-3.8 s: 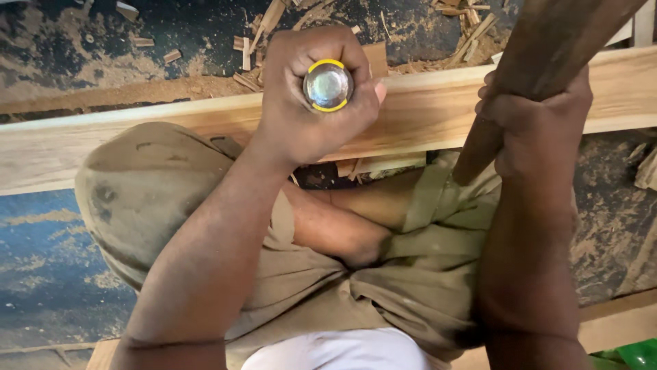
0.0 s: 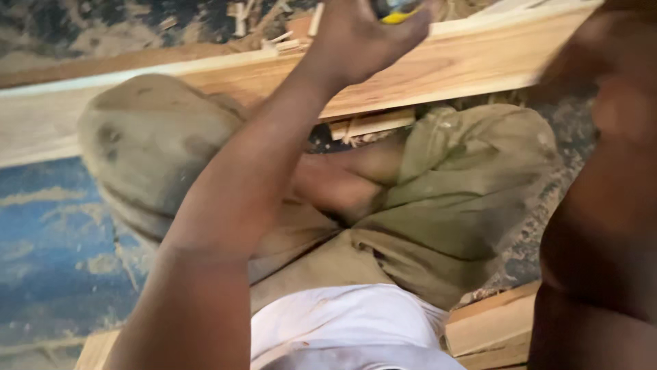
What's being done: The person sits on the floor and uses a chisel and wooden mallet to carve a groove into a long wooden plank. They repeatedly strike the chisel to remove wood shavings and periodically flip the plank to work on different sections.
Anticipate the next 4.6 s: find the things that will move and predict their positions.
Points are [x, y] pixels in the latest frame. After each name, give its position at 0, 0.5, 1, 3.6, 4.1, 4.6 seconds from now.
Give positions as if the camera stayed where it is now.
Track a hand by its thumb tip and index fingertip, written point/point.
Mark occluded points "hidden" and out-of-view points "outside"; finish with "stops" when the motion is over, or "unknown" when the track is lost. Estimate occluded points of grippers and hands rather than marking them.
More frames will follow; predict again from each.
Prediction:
yellow and black chisel: [395, 10] [423, 7] [262, 3] hidden [353, 35] [382, 15]
dark wooden mallet: [595, 41] [599, 46] [499, 39] [502, 74] [447, 34] [554, 57]
left hand: [428, 11]/[408, 19] [445, 17]/outside outside unknown
right hand: [565, 56]/[581, 41] [573, 36]/[587, 21] [483, 38]/[499, 8] [507, 59]/[511, 66] [542, 55]/[550, 67] [559, 26]/[579, 32]

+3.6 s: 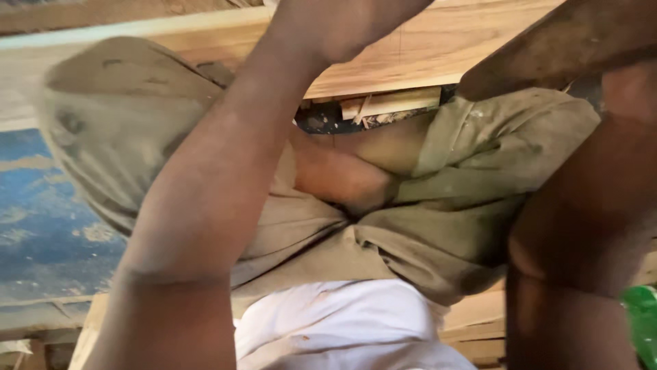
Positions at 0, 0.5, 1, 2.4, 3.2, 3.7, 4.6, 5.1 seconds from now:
dark wooden mallet: [575, 43] outside outside [556, 35] [538, 41] [535, 46] [529, 51] [529, 51]
right hand: [588, 23]/[589, 34] [653, 22]/outside outside [588, 16]/[585, 10] [573, 5]/[578, 2] [563, 8]/[579, 1] [557, 12]/[576, 4] [559, 17]/[576, 11]

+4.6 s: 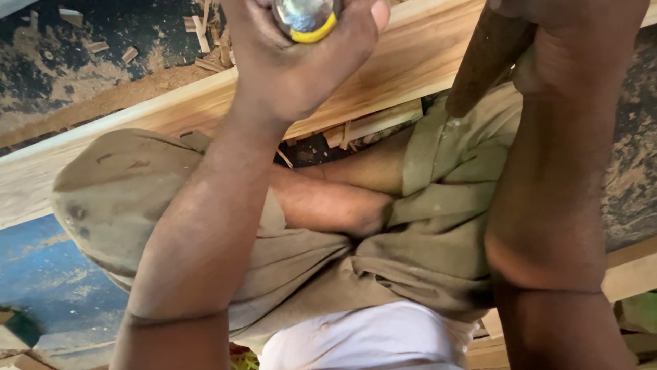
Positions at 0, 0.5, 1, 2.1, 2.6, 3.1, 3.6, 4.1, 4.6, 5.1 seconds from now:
yellow and black chisel: [306, 18] [276, 14] hidden [361, 76] [341, 62] [321, 48] outside outside [499, 81] [612, 225]
dark wooden mallet: [495, 46] [494, 46] outside outside [536, 17] [640, 181] [585, 172] [604, 166] [629, 159] [629, 159]
long pale wooden plank: [323, 95] [323, 95] [323, 95] [323, 95] [323, 95] [323, 95] [323, 95] [323, 95] [323, 95] [324, 22]
left hand: [374, 1]/[355, 13] outside/[339, 16] unknown
right hand: outside [519, 5]/outside [562, 14]/[591, 4] [636, 36]/outside [578, 65]/outside [580, 204]/[621, 187] [531, 187]/[558, 188] [618, 167]/outside [500, 64]/[531, 23] [593, 200]/[598, 215]

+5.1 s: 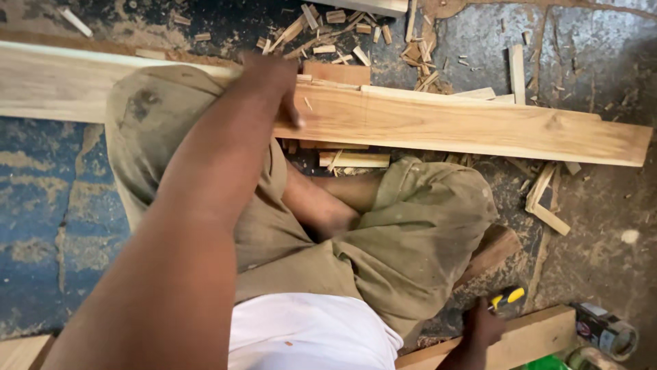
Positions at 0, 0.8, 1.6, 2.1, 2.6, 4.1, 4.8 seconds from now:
yellow and black chisel: [495, 303] [509, 293] stops
long pale wooden plank: [328, 113] [327, 99] [349, 64] [347, 65] [342, 79] [353, 95] [409, 122]
left hand: [308, 85]/[281, 80] [296, 107]/[271, 70] [300, 80]/[300, 50] [289, 73]/[299, 58] [280, 112]/[307, 54] [355, 81]/[327, 58] [373, 156]/[377, 103]
right hand: [480, 293]/[484, 310] [535, 111]/[530, 108] [475, 57]/[484, 91] [455, 46]/[449, 51] [452, 83]/[439, 73] [387, 101]/[378, 110] [531, 203]/[546, 196]

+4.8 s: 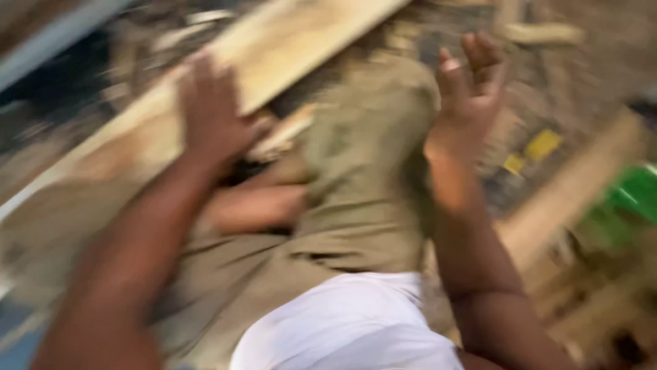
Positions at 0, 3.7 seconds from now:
left hand: [272, 123]/[236, 67] [264, 98]/[261, 95]
right hand: [449, 69]/[469, 43] [427, 118]/[440, 53]

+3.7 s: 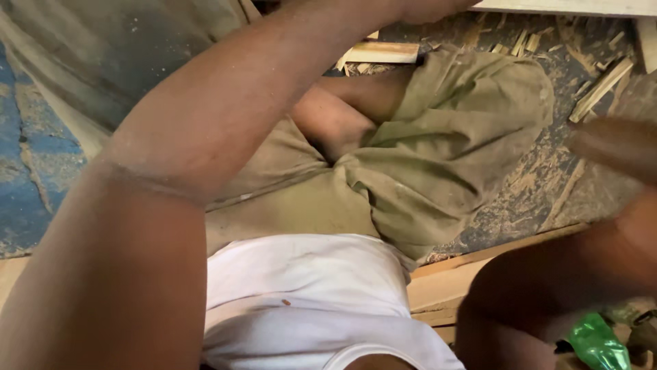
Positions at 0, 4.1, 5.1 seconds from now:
yellow and black chisel: hidden outside [349, 140]
dark wooden mallet: [621, 149] [570, 34] [555, 23]
left hand: [445, 23]/[431, 15] [361, 46]/[363, 15] [374, 123]/[375, 105]
right hand: [584, 167]/[656, 127] [493, 72]/[544, 11] [498, 71]/[511, 30]

